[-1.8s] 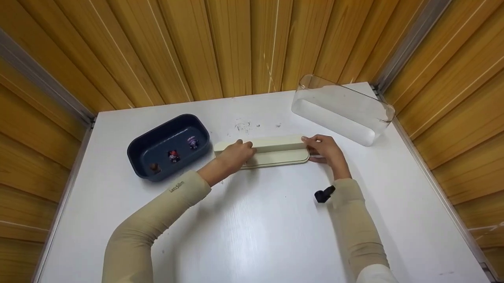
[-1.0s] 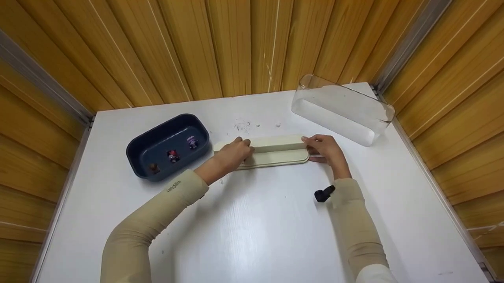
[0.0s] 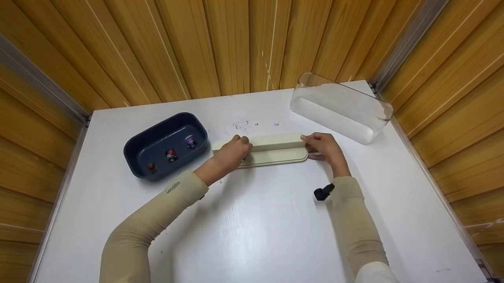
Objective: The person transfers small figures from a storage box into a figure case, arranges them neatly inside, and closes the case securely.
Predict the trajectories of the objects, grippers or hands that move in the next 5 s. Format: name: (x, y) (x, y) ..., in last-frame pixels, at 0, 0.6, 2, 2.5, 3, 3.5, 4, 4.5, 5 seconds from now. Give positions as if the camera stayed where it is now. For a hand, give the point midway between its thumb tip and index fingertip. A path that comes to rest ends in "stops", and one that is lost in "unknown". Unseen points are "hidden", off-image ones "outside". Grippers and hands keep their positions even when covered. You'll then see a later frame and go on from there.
left hand: (247, 156) (246, 156) (240, 145) (194, 134) (164, 143) (158, 148) (160, 154) (158, 166) (155, 168)

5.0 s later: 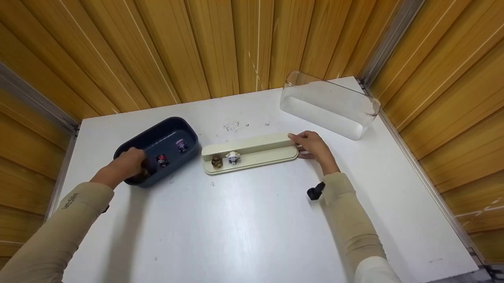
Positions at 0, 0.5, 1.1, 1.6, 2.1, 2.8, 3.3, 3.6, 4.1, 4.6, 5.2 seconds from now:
small brown-haired figure: hidden hidden hidden (140, 168) (141, 162) (149, 160) (155, 154) (158, 150) (161, 148) (167, 147) (181, 148)
left hand: (147, 174) (148, 172) (150, 173) (144, 173) (148, 166) (158, 162) (162, 158) (165, 152) (168, 150) (175, 150) (188, 151)

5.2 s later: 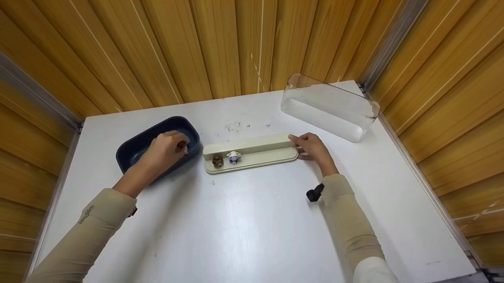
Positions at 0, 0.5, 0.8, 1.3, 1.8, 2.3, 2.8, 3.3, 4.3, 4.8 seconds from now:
small brown-haired figure: (183, 146) (186, 147) (186, 146) (192, 144) (196, 144) (207, 143) (215, 142) (225, 143) (238, 143) (247, 144)
left hand: (189, 149) (194, 149) (193, 149) (199, 147) (204, 145) (215, 145) (225, 145) (235, 145) (248, 144) (256, 145)

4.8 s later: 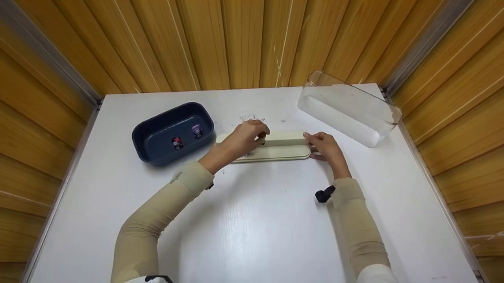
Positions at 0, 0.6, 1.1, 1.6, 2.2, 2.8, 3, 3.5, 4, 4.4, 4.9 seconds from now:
small brown-haired figure: (261, 137) (267, 138) (266, 144) (263, 148) stops
left hand: (270, 139) (275, 140) (273, 144) (271, 148) (269, 149) stops

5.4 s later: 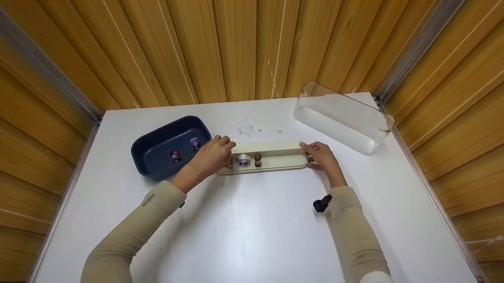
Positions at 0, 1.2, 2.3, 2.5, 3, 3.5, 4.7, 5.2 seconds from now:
left hand: (236, 151) (182, 143) (181, 156) stops

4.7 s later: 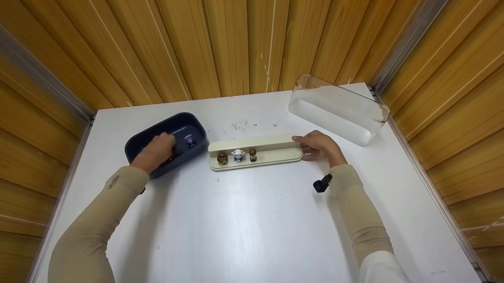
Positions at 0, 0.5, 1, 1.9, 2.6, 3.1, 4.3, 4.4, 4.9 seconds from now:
small red-haired figure: (172, 155) (171, 155) (172, 152) (168, 149) (178, 141) (178, 141) (219, 132) (222, 132) (226, 132)
left hand: (177, 153) (176, 154) (174, 155) (173, 153) (184, 145) (184, 143) (226, 136) (228, 136) (232, 135)

